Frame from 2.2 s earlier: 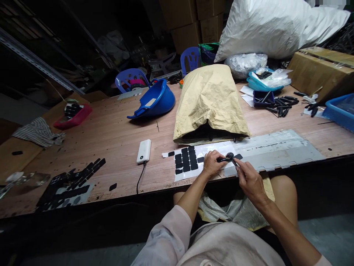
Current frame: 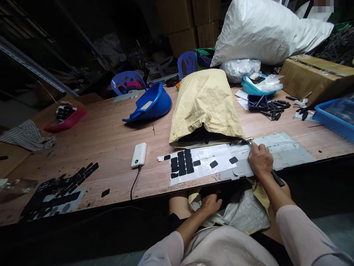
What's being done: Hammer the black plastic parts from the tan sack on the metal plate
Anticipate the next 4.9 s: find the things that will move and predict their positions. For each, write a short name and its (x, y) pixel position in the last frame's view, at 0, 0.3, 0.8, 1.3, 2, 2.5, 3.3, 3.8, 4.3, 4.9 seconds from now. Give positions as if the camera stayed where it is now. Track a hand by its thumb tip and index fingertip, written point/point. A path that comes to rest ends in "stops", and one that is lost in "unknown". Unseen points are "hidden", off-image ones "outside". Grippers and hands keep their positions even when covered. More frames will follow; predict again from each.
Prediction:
small hammer with black grip: (263, 160) (263, 160) (262, 160) (263, 161) (251, 160) (232, 176) (263, 157) stops
black plastic part: hidden hidden hidden (224, 166) (224, 166) (224, 165) (224, 166) (224, 164) (228, 199) hidden
left hand: (220, 201)/(220, 197) (235, 192)/(236, 191) (207, 140)/(206, 143) (223, 169)/(222, 167) (225, 169)/(223, 166) (224, 169)/(224, 166) (224, 169)/(223, 166) (223, 167)/(223, 165) (228, 203)/(228, 201) (239, 182)/(241, 182)
right hand: (252, 149)/(252, 144) (252, 150)/(252, 144) (252, 150)/(252, 144) (252, 149)/(252, 144) (247, 157)/(244, 151) (231, 175)/(226, 167) (257, 153)/(256, 148) (254, 147)/(255, 142) stops

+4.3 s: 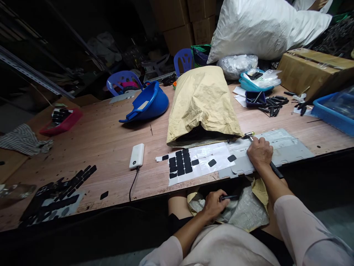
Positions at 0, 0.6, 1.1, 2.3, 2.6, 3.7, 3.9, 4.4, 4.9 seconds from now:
small hammer with black grip: (263, 154) (262, 153) (262, 154) (260, 147) (234, 172) (266, 153) (264, 150) (263, 153) (263, 154)
left hand: (228, 201)/(227, 198) (238, 180)/(240, 180) (217, 139)/(216, 138) (221, 167)/(221, 163) (221, 168)/(221, 164) (222, 169)/(221, 165) (222, 168)/(221, 165) (222, 168)/(221, 167) (217, 197)/(219, 190)
right hand: (252, 143)/(253, 139) (251, 144)/(253, 140) (251, 144)/(252, 141) (255, 145)/(255, 139) (233, 171)/(228, 164) (259, 149)/(259, 144) (257, 143)/(256, 139) (253, 141)/(254, 139) (252, 143)/(253, 139)

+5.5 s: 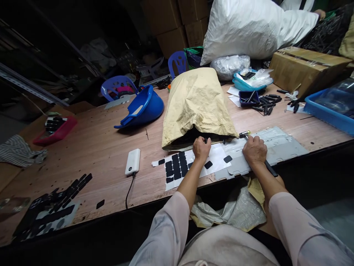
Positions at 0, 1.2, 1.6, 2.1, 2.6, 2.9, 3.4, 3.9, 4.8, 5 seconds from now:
small hammer with black grip: (258, 153) (241, 161) (228, 173) (234, 172) (262, 158) (262, 161) (259, 158) stops
black plastic part: (206, 140) (217, 164) (215, 164) (217, 164) (217, 165) (217, 166) (218, 169) hidden hidden hidden
black plastic part: hidden (192, 147) (192, 147) (192, 147) (192, 147) (192, 147) (192, 147) (192, 147) (204, 158) (216, 164)
left hand: (208, 140)/(207, 141) (219, 167)/(219, 163) (219, 166)/(218, 164) (219, 167)/(218, 164) (218, 170)/(218, 164) (217, 170)/(217, 166) (218, 172)/(220, 172) (219, 199)/(217, 198) (206, 158)/(205, 157) (218, 165)/(216, 162)
right hand: (248, 142)/(249, 139) (239, 159)/(235, 151) (226, 173)/(220, 164) (232, 170)/(227, 161) (250, 149)/(249, 145) (249, 148)/(248, 145) (247, 145)/(247, 142) stops

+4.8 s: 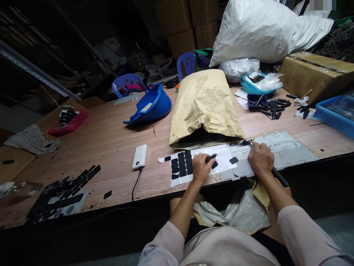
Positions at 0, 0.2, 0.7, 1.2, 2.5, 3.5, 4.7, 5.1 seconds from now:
small hammer with black grip: (265, 161) (266, 162) (246, 164) (236, 173) (268, 159) (266, 160) (267, 159) (250, 162)
black plastic part: (210, 158) (222, 165) (222, 165) (221, 165) (238, 205) hidden hidden hidden
left hand: (212, 158)/(210, 158) (223, 166)/(221, 164) (223, 167)/(222, 164) (224, 166)/(223, 165) (236, 204)/(236, 199) (225, 138)/(226, 140) (222, 168)/(222, 164) (223, 168)/(223, 165)
right hand: (253, 149)/(254, 145) (253, 149)/(254, 144) (243, 161)/(239, 155) (233, 171)/(228, 164) (253, 147)/(254, 142) (253, 146)/(253, 143) (253, 145)/(253, 142) (247, 159)/(243, 153)

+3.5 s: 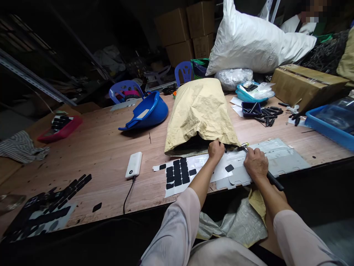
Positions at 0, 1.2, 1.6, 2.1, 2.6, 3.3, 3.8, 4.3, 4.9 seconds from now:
small hammer with black grip: (261, 166) (262, 165) (246, 169) (230, 182) (234, 183) (259, 166) stops
black plastic part: hidden (218, 173) (219, 173) (217, 172) (217, 174) (218, 174) (228, 218) hidden hidden
left hand: (221, 145)/(222, 146) (219, 175)/(218, 171) (220, 176)/(219, 172) (219, 177)/(218, 174) (219, 177)/(218, 174) (219, 178)/(218, 174) (228, 219)/(228, 213) unknown
right hand: (248, 152)/(248, 149) (249, 152)/(248, 149) (242, 166)/(239, 160) (227, 181)/(222, 172) (231, 180)/(227, 171) (247, 153)/(246, 149) stops

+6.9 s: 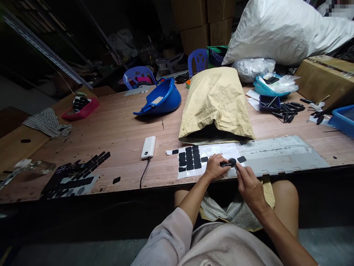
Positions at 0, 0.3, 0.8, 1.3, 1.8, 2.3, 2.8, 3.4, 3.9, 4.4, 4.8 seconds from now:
small hammer with black grip: (242, 173) (245, 172) (269, 161) (270, 160) (269, 160) (270, 161) (269, 160) (269, 160) (269, 160) (267, 155) (243, 172)
black plastic part: (227, 163) (228, 164) (229, 165) (229, 165) (229, 197) hidden hidden hidden hidden hidden hidden
left hand: (229, 167)/(229, 164) (229, 167)/(229, 164) (229, 168)/(229, 164) (229, 168)/(228, 164) (230, 201)/(230, 197) (235, 204)/(236, 200) (213, 134)/(212, 133) (225, 163)/(228, 159) (227, 164)/(228, 161) (230, 165)/(229, 162) (229, 166)/(229, 163)
right hand: (238, 172)/(234, 163) (241, 171)/(238, 162) (263, 157)/(263, 150) (260, 145)/(259, 143) (258, 146)/(259, 143) (259, 145)/(259, 143) (258, 146)/(259, 143) (258, 146)/(258, 143) (258, 145)/(259, 143) (260, 150)/(259, 145) (239, 169)/(235, 160)

